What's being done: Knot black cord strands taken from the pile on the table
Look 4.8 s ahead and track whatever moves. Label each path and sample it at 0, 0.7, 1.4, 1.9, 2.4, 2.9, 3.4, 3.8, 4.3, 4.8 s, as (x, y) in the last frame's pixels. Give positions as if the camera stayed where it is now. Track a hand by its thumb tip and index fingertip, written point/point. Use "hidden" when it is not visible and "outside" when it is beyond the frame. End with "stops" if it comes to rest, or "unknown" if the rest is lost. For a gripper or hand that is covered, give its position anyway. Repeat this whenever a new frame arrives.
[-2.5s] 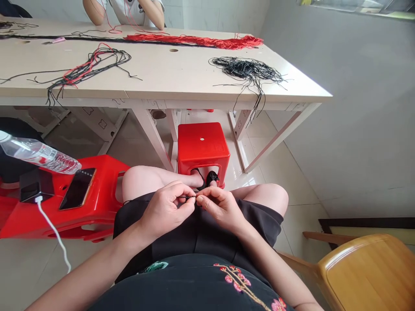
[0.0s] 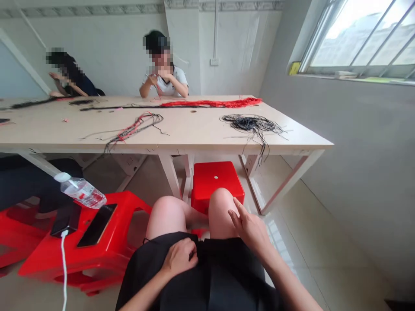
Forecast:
black cord strand: hidden hidden (197, 243) (210, 240) (210, 239) (216, 237) (222, 234) (212, 231) (210, 252) (209, 257)
left hand: (190, 254)/(193, 255) (184, 258)/(186, 256) (199, 242)/(199, 242) (208, 245)/(208, 246) (208, 240)/(207, 244) (212, 244)/(215, 245) (214, 235)/(211, 242) (202, 237)/(200, 244) (209, 254)/(209, 263) (176, 241)/(176, 225)
right hand: (231, 213)/(233, 205) (221, 218)/(219, 216) (196, 250)/(193, 236) (213, 236)/(214, 247) (215, 241)/(216, 247) (228, 224)/(224, 230) (235, 227)/(236, 235) (278, 223)/(279, 216) (211, 250)/(212, 259) (209, 260)/(208, 264)

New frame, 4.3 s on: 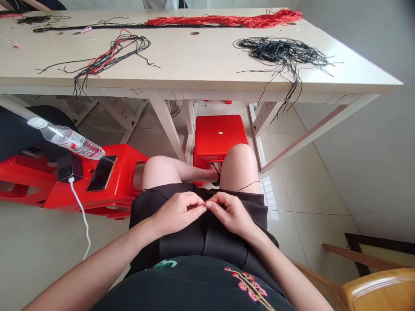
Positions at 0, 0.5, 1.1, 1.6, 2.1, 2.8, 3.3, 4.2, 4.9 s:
black cord strand: (206, 204) (205, 208) (203, 206) (208, 189) (208, 195) (206, 180) (214, 201) (219, 203) (216, 182)
left hand: (205, 206)/(205, 213) (172, 192)/(172, 178) (166, 185)/(169, 176) (204, 190)/(204, 192) (206, 194)/(205, 202) (200, 183)/(196, 190) (213, 204)/(215, 208) (217, 205)/(219, 204) (194, 180)/(189, 184)
right hand: (207, 203)/(208, 210) (205, 210)/(204, 213) (202, 209)/(204, 215) (214, 182)/(214, 195) (210, 186)/(217, 199) (303, 179)/(306, 176) (221, 200)/(220, 203) (222, 205)/(224, 211) (249, 185)/(249, 192)

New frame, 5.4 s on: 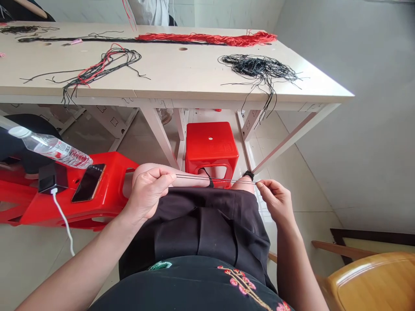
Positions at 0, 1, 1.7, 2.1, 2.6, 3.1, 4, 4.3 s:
black cord strand: (211, 180) (200, 175) (202, 183) (195, 183) (193, 180) (192, 184) (192, 187) (191, 189)
left hand: (176, 178)/(172, 181) (194, 177)/(193, 180) (195, 186)/(196, 189) (189, 181)/(190, 184) (181, 174)/(182, 178) (187, 179)/(189, 178) (190, 189)/(198, 186) (189, 192)/(197, 189)
right hand: (258, 184)/(257, 187) (188, 212)/(201, 175) (197, 196)/(216, 164) (202, 190)/(198, 187) (206, 193)/(201, 191) (195, 200)/(190, 198) (197, 188)/(195, 193) (193, 192)/(194, 195)

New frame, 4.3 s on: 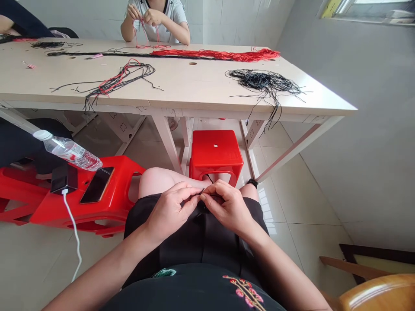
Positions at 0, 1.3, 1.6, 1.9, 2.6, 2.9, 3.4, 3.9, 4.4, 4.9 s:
black cord strand: (201, 193) (203, 190) (203, 190) (212, 201) (209, 193) (210, 191) (204, 186) (207, 184) (208, 186) (209, 187)
left hand: (198, 196)/(206, 193) (201, 192)/(202, 196) (199, 189)/(200, 193) (209, 207)/(208, 214) (205, 190)/(206, 195) (205, 191)/(208, 192) (202, 184)/(202, 188) (207, 187)/(207, 192) stops
right hand: (203, 196)/(203, 199) (206, 197)/(211, 186) (214, 202)/(212, 205) (215, 192)/(214, 196) (208, 195)/(210, 196) (207, 194)/(207, 196) (216, 189)/(215, 188) (210, 190)/(207, 190) (208, 192)/(208, 196) (211, 192)/(212, 195)

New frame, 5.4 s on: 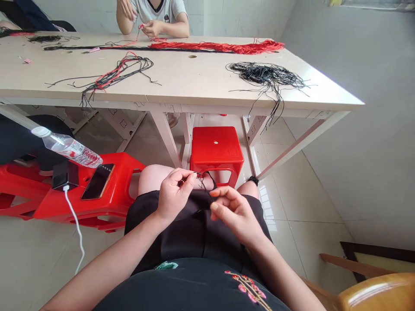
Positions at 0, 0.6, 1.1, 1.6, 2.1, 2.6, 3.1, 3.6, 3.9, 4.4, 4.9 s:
black cord strand: (202, 182) (189, 198) (201, 188) (203, 187) (205, 189) (203, 195) (203, 191) (206, 190) (200, 190) (202, 186) (202, 185)
left hand: (194, 175)/(195, 179) (186, 178)/(189, 182) (195, 184)/(198, 188) (202, 184)/(204, 187) (204, 189)/(206, 194) (204, 199)/(204, 204) (198, 195)/(198, 200) (205, 197)/(199, 204) (199, 195)/(196, 203) (203, 189)/(202, 193) (198, 188)/(198, 192)
right hand: (211, 205)/(212, 198) (199, 227)/(200, 211) (202, 207)/(195, 205) (207, 188)/(202, 186) (208, 189)/(205, 191) (205, 193)/(204, 197) (216, 181)/(213, 178) (211, 187)/(209, 192) (201, 196)/(199, 196) (201, 190)/(207, 200) (205, 188)/(205, 196)

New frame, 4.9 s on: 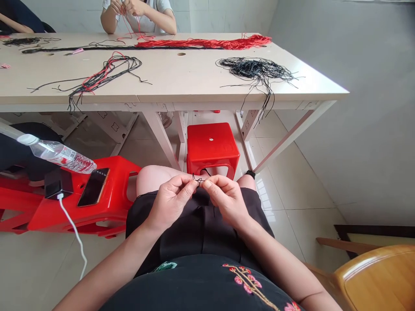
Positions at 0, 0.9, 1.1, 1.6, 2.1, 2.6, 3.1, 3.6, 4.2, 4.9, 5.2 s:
black cord strand: (199, 180) (201, 187) (200, 193) (205, 190) (193, 183) (197, 186) (203, 187) (204, 189) stops
left hand: (196, 182)/(196, 187) (199, 192)/(195, 201) (201, 196)/(196, 204) (210, 203)/(206, 210) (198, 184)/(196, 194) (197, 190)/(200, 196) (198, 194)/(204, 187) (199, 195)/(204, 182) (196, 196)/(199, 199) (201, 193)/(203, 191) (202, 193)/(205, 186)
right hand: (203, 182)/(203, 189) (214, 174)/(200, 164) (200, 191)/(194, 195) (203, 175)/(197, 173) (199, 192)/(197, 189) (202, 191)/(199, 192) (204, 192)/(204, 198) (206, 192)/(205, 196) (205, 194)/(203, 199) (205, 193)/(208, 194) (205, 193)/(206, 196)

